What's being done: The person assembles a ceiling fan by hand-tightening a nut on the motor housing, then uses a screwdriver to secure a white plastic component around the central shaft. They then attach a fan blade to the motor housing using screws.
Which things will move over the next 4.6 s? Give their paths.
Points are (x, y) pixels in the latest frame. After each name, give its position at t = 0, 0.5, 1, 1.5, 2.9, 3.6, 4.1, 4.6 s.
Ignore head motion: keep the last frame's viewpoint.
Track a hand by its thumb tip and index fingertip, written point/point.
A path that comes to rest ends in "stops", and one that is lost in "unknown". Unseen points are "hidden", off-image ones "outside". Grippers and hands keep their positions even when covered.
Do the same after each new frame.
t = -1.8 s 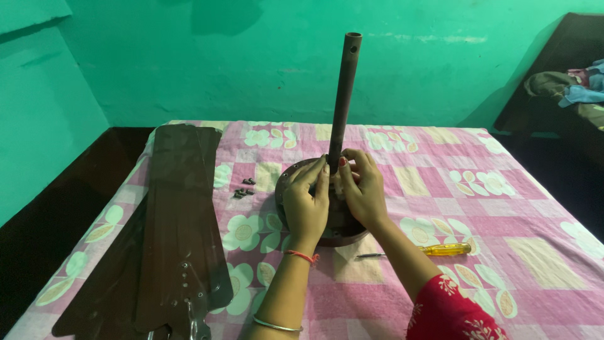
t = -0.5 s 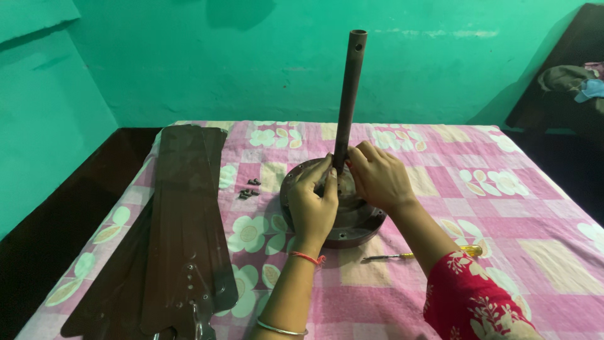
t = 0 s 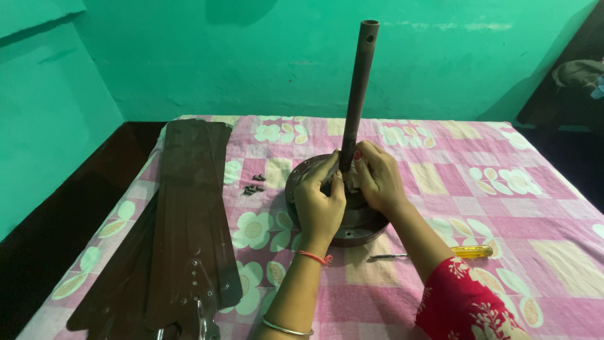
dark brown fan motor housing with downrod: (340, 189) (344, 188) (343, 189) (341, 191) (352, 193) stops
dark brown fan blade: (193, 220) (193, 220) (193, 220) (193, 220) (187, 229) (190, 199) (281, 66) outside
left hand: (337, 173)/(337, 152) (329, 175)/(320, 157) (299, 193)/(281, 181) (306, 207)/(286, 198) (229, 214)/(169, 200) (220, 192)/(166, 179) (282, 185)/(205, 127) (428, 216)/(431, 95)
right hand: (357, 155)/(357, 159) (386, 156)/(379, 147) (391, 195)/(379, 197) (390, 185)/(377, 193) (234, 210)/(235, 200) (252, 230)/(228, 192) (299, 214)/(260, 178) (455, 194)/(441, 148)

